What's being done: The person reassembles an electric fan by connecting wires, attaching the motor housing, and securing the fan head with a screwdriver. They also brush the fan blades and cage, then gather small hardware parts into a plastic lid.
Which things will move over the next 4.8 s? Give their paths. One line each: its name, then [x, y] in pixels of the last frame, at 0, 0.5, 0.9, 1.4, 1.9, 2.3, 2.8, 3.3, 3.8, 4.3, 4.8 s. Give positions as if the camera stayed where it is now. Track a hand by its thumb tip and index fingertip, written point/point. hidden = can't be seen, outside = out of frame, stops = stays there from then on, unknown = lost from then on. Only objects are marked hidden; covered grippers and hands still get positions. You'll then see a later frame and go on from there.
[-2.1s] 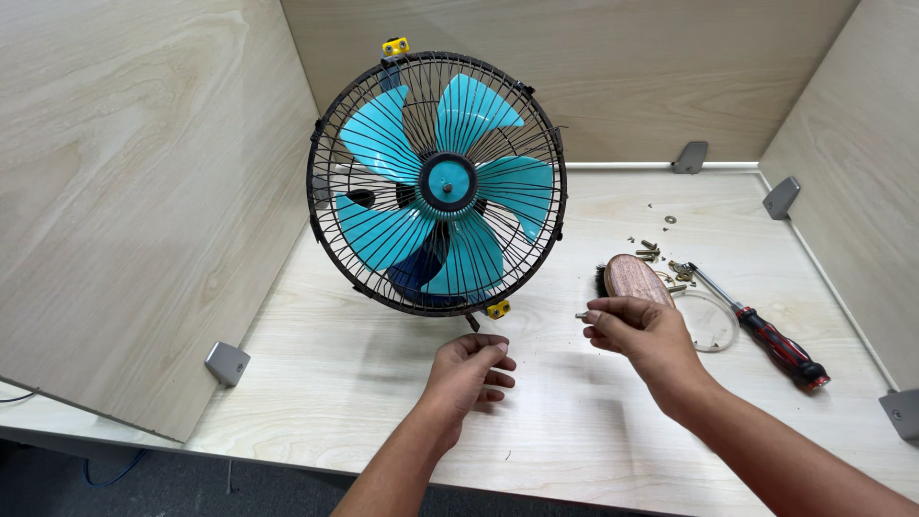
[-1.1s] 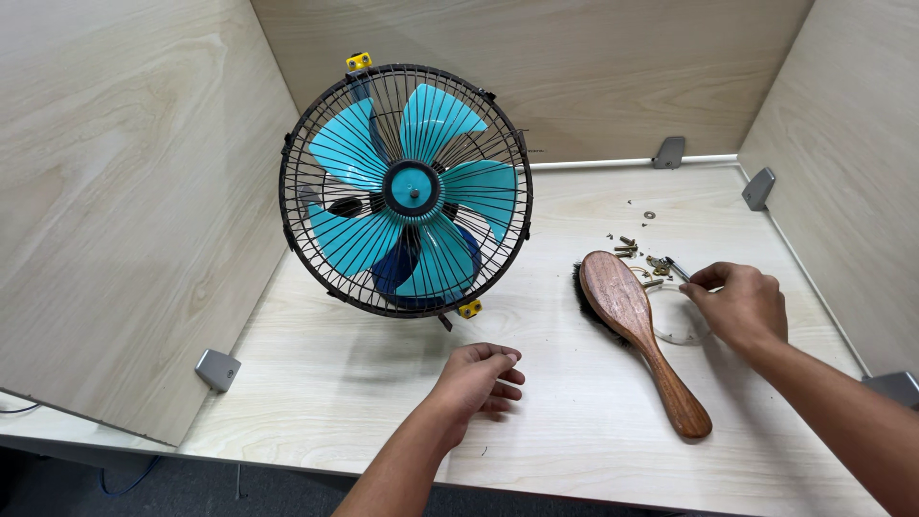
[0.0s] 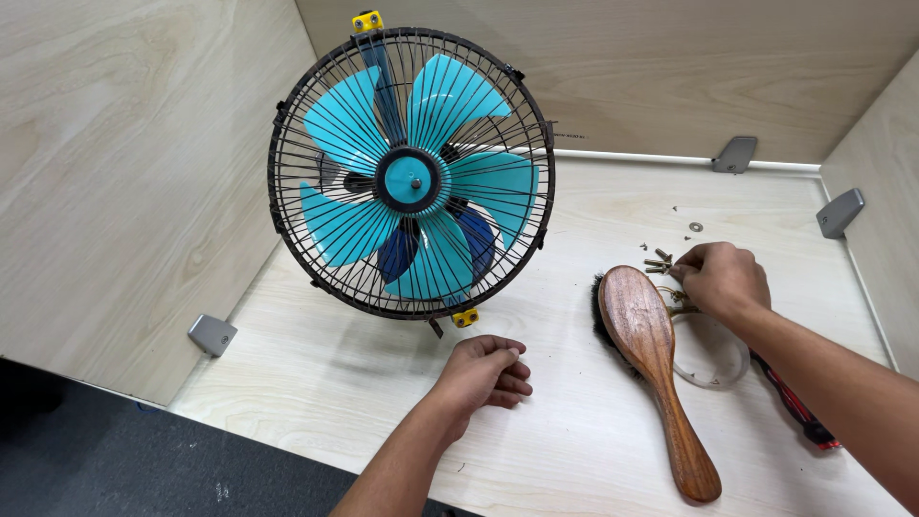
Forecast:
red and black screwdriver: [783, 388] [783, 388] [783, 388] [783, 388] [768, 364] [789, 376] [669, 405] [676, 437] [659, 437] [612, 440] [609, 444]
small dark screw: [671, 270] [564, 330] [529, 368] hidden hidden hidden hidden hidden hidden [527, 353] [521, 349]
left hand: [509, 353]/[523, 355] [537, 332]/[546, 344] [525, 359]/[543, 370] [514, 364]/[518, 373] [508, 362]/[520, 362] [509, 368]/[520, 365] [554, 341]/[567, 343] [560, 338]/[568, 341] [549, 333]/[557, 335] [520, 340]/[532, 341] [514, 342]/[527, 344]
right hand: [677, 276]/[681, 275] [574, 335]/[575, 330] [535, 374]/[536, 370] [730, 376]/[743, 369] [763, 408]/[801, 376] [786, 413]/[804, 404] [685, 429]/[686, 432] [695, 468]/[695, 477] [673, 465]/[679, 476] [628, 468]/[644, 470] [626, 474]/[642, 465]

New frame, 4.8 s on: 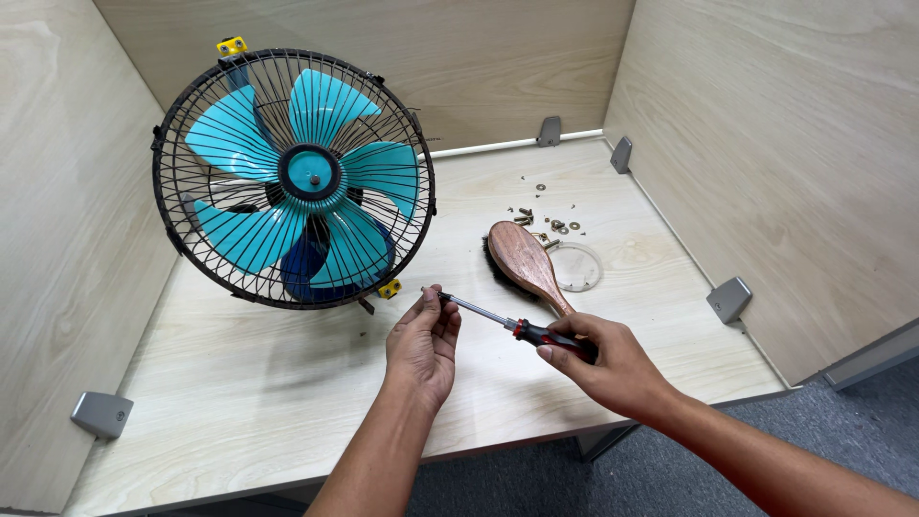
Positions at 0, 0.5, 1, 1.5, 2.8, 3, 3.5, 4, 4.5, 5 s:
red and black screwdriver: [526, 332] [505, 323] [485, 314] [479, 304] [489, 302] [488, 307] [471, 297] [465, 280] [451, 262] [447, 262]
small dark screw: [441, 296] [422, 293] [406, 290] [403, 289] [403, 278] [407, 279] hidden hidden hidden hidden
left hand: [434, 289]/[444, 292] [414, 289]/[424, 288] [397, 286]/[405, 289] [397, 289]/[409, 294] [396, 275]/[403, 285] [399, 277]/[404, 285] [397, 287]/[405, 292] [400, 288]/[406, 291] [398, 287]/[408, 292] [392, 292]/[405, 315]
right hand: [544, 354]/[553, 348] [523, 350]/[531, 321] [506, 338]/[514, 315] [503, 324]/[509, 301] [511, 317]/[522, 312] [508, 315]/[518, 326] [508, 318]/[508, 294] [505, 291]/[497, 273] [490, 265]/[492, 243] [486, 259]/[485, 237]

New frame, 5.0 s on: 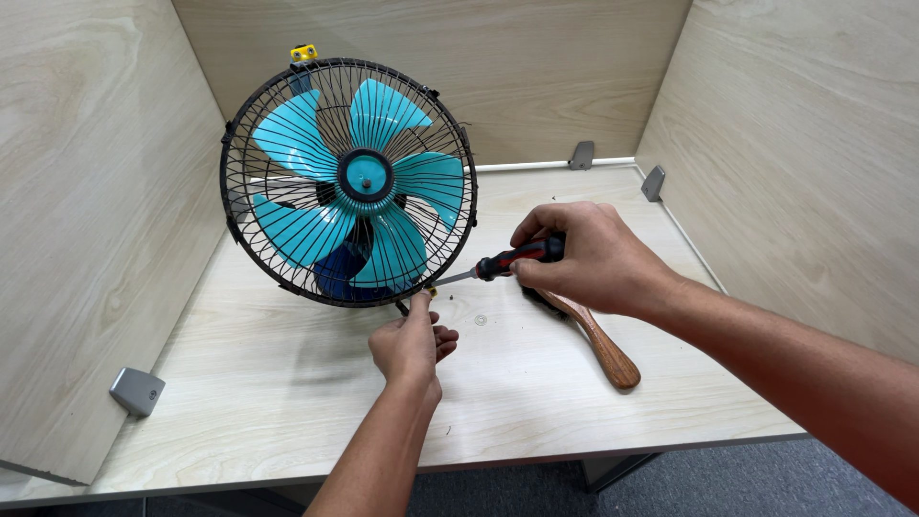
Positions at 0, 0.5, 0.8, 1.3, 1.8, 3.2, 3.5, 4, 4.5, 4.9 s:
red and black screwdriver: [495, 266] [497, 259] [496, 250] [482, 227] [467, 222] [474, 212] [481, 216] [487, 227] [494, 229] [496, 229]
left hand: [426, 294]/[436, 318] [423, 293]/[427, 304] stops
right hand: [526, 268]/[526, 248] [522, 261]/[524, 240] [516, 247]/[527, 224] [508, 214]/[500, 186] [473, 209]/[476, 167] [496, 184]/[502, 150] [509, 183]/[515, 156] [527, 209]/[511, 188] [533, 221]/[518, 199] [539, 215]/[523, 193]

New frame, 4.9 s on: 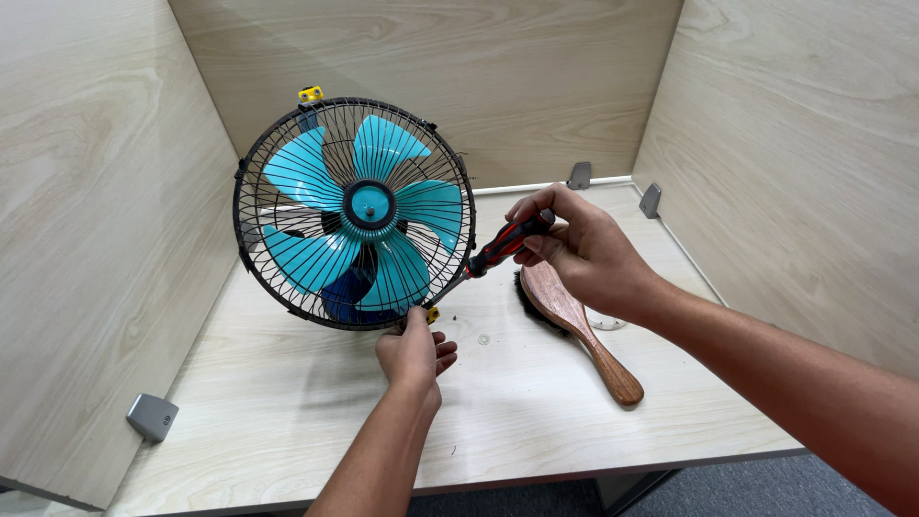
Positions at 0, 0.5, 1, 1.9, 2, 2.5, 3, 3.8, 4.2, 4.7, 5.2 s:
red and black screwdriver: [491, 256] [504, 261] [507, 262] [508, 266] [505, 262] [499, 253] [503, 261] [505, 259] [513, 282] [529, 304] [553, 301]
small dark screw: hidden hidden hidden hidden hidden hidden hidden hidden hidden [445, 332] [469, 327]
left hand: [418, 314]/[429, 327] [420, 313]/[420, 316] [422, 313]/[418, 313] [422, 314]/[416, 315] [422, 313]/[415, 315] [421, 315]/[414, 318] [422, 316]/[416, 319] [421, 315]/[418, 317] [423, 315]/[429, 340] [429, 315]/[449, 325] [465, 316]/[468, 327]
right hand: [532, 241]/[516, 221] [551, 237]/[543, 221] [558, 240]/[552, 225] [554, 232]/[554, 224] [552, 231]/[546, 221] [536, 215]/[547, 202] [542, 223]/[559, 220] [534, 224]/[562, 220] [557, 255]/[583, 255] [575, 279]/[596, 278] [605, 275]/[622, 275]

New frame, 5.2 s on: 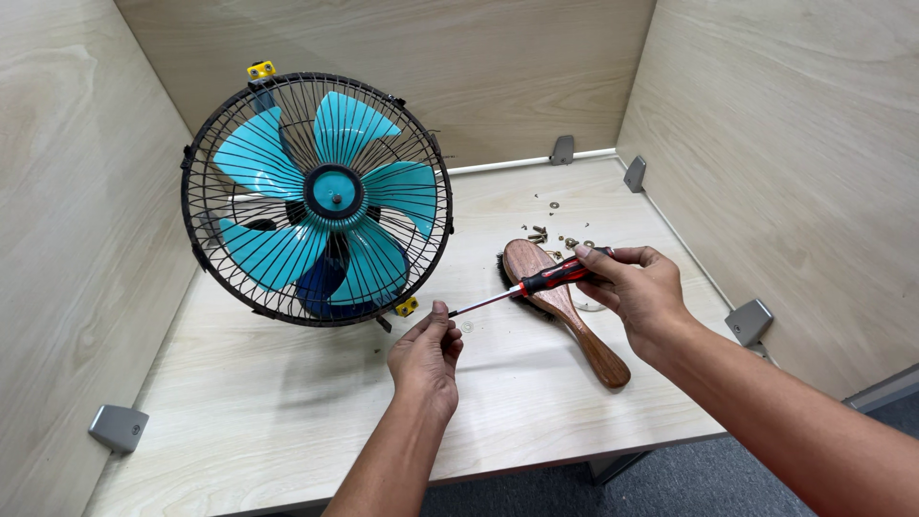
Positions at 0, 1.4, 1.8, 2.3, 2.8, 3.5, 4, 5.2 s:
red and black screwdriver: [536, 283] [635, 291] stops
wooden brush: [557, 302] [557, 302] [547, 279] [615, 240] [658, 227] [668, 215] [659, 221] [659, 221]
pile of bolts and washers: [553, 240] [553, 240] [553, 240] [553, 240] [553, 240] [573, 233] [586, 218] [564, 188]
left hand: [444, 303]/[448, 315] [604, 258]/[601, 259] [525, 256]/[516, 237] [496, 304]/[471, 275] [524, 251]/[496, 235] [583, 195]/[580, 191] [573, 236]/[578, 234] [528, 275]/[501, 248]
right hand: [588, 255]/[606, 254] [603, 329]/[626, 316] [567, 340]/[578, 330] [640, 293]/[648, 285] [665, 268]/[677, 265] [672, 256]/[683, 243] [614, 287]/[613, 274] [607, 254]/[610, 236]

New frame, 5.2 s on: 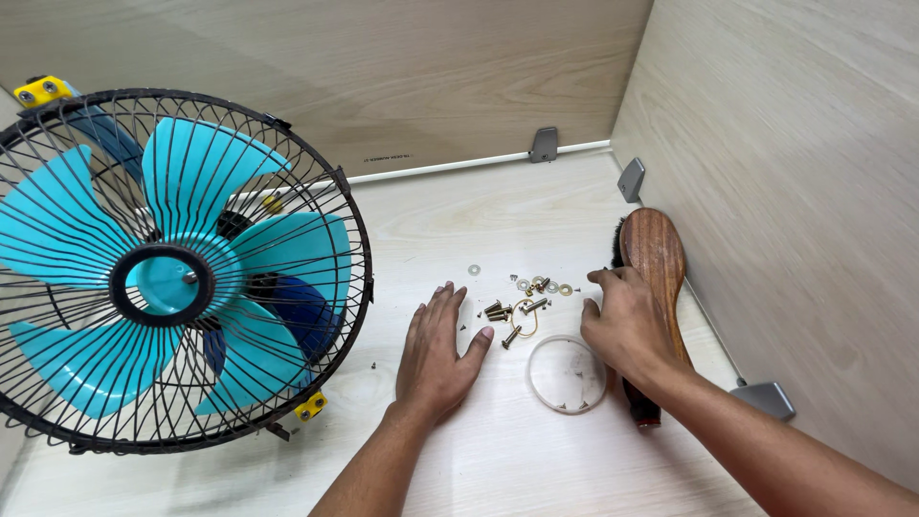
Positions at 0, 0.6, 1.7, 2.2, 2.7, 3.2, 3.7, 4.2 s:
yellow rubber band: [523, 317] [523, 317] [518, 316] [513, 321] [537, 287] [557, 236] [519, 250] [519, 250]
pile of bolts and washers: [518, 303] [518, 303] [518, 303] [518, 303] [518, 303] [518, 303] [502, 296] [490, 299]
left hand: [488, 332]/[458, 290] [484, 329]/[458, 292] [482, 353]/[468, 297] [480, 349]/[466, 302] [479, 345]/[465, 302] [475, 328]/[464, 294] [481, 325]/[487, 271] [520, 340]/[497, 293]
right hand: [590, 305]/[595, 277] [587, 282]/[584, 277] [521, 344]/[529, 333] [515, 338]/[520, 334] [536, 277]/[534, 285] [559, 246]/[560, 240] [531, 310]/[521, 283] [513, 318]/[504, 296]

